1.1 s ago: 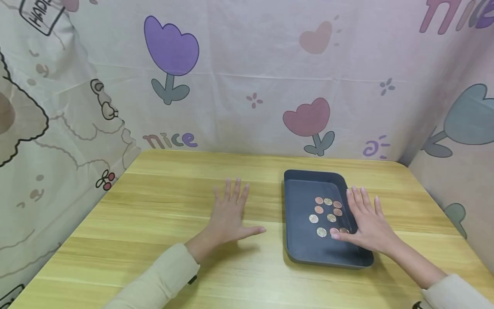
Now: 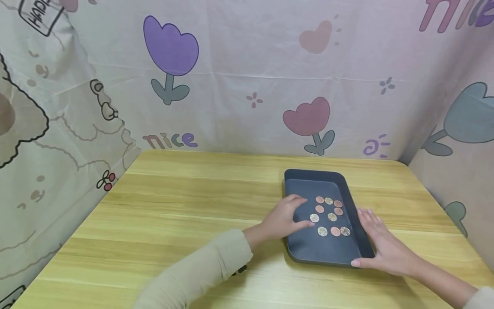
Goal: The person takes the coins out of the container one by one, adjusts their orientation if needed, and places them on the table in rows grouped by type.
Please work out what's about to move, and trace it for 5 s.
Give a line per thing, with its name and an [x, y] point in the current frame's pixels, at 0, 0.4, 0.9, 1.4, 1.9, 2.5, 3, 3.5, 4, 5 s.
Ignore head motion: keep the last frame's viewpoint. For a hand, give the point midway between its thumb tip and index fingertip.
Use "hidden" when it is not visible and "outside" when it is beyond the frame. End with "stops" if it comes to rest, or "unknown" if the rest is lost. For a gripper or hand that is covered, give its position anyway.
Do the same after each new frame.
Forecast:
gold-silver coin: [314, 218] [314, 218] [314, 218] [315, 218] [316, 224] [302, 206] [273, 197] [270, 204] stops
left hand: [307, 214] [313, 217] [312, 219] [311, 222] [312, 227] [296, 206] [266, 198] [261, 205] [263, 204] [319, 219]

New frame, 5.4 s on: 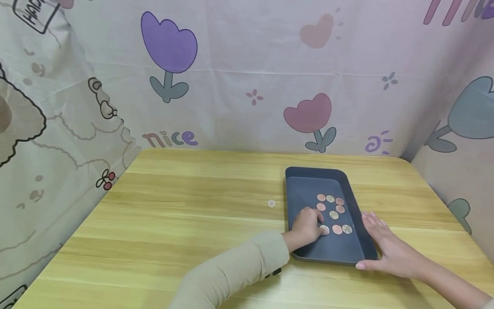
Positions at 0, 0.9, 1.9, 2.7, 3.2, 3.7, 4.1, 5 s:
gold-silver coin: [324, 230] [323, 224] [285, 201] [257, 202] stops
left hand: [322, 231] [316, 225] [277, 201] [249, 203] [249, 204] [258, 193] [290, 200] [333, 227]

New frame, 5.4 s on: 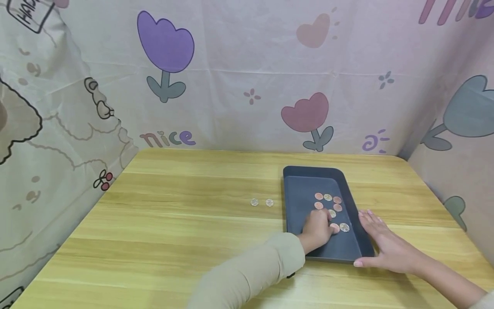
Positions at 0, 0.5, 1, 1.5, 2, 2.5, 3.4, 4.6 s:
copper coin: [334, 228] [334, 228] [331, 225] [328, 222] [304, 213] [274, 215] [271, 221] hidden

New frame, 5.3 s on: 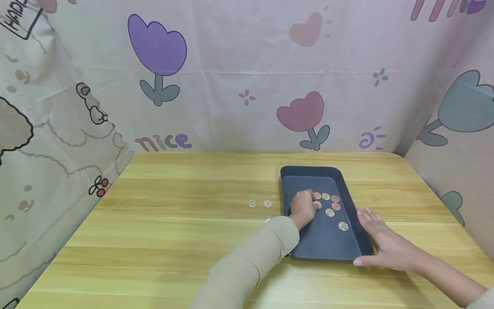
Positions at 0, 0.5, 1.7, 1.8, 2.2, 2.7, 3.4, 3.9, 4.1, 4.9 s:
copper coin: [317, 205] [317, 208] [301, 208] [295, 210] [275, 215] [254, 223] stops
left hand: [315, 205] [311, 208] [294, 209] [288, 211] [266, 216] [245, 224] [246, 224] [277, 211] [292, 207] [323, 205]

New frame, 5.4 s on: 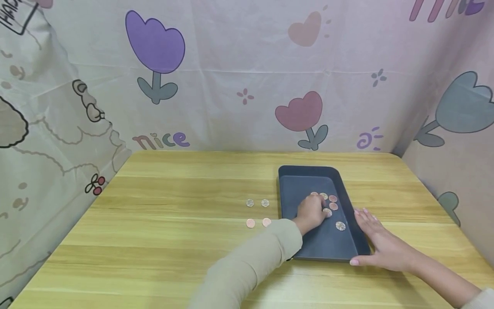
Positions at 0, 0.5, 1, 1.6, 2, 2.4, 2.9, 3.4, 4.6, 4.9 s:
gold-silver coin: [327, 212] [325, 214] [327, 218] [320, 212] [300, 205] [272, 201] [246, 201] [230, 203] stops
left hand: [325, 213] [321, 215] [321, 218] [312, 213] [293, 206] [264, 202] [237, 201] [222, 204] [252, 192] [271, 192]

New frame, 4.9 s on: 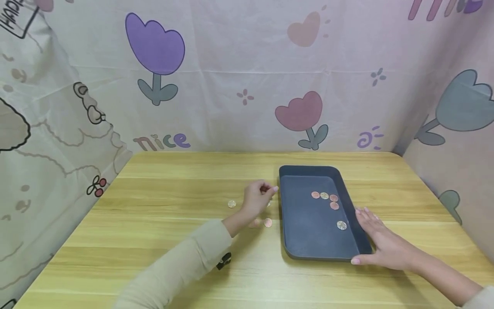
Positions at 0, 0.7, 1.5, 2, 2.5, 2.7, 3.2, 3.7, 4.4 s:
gold-silver coin: [342, 225] [342, 225] [342, 225] [341, 227] [337, 227] [336, 222] [319, 210] [280, 202] [228, 200]
left hand: [272, 192] [324, 214] [339, 227] [337, 230] [332, 226] [331, 224] [311, 211] [271, 204] [219, 201]

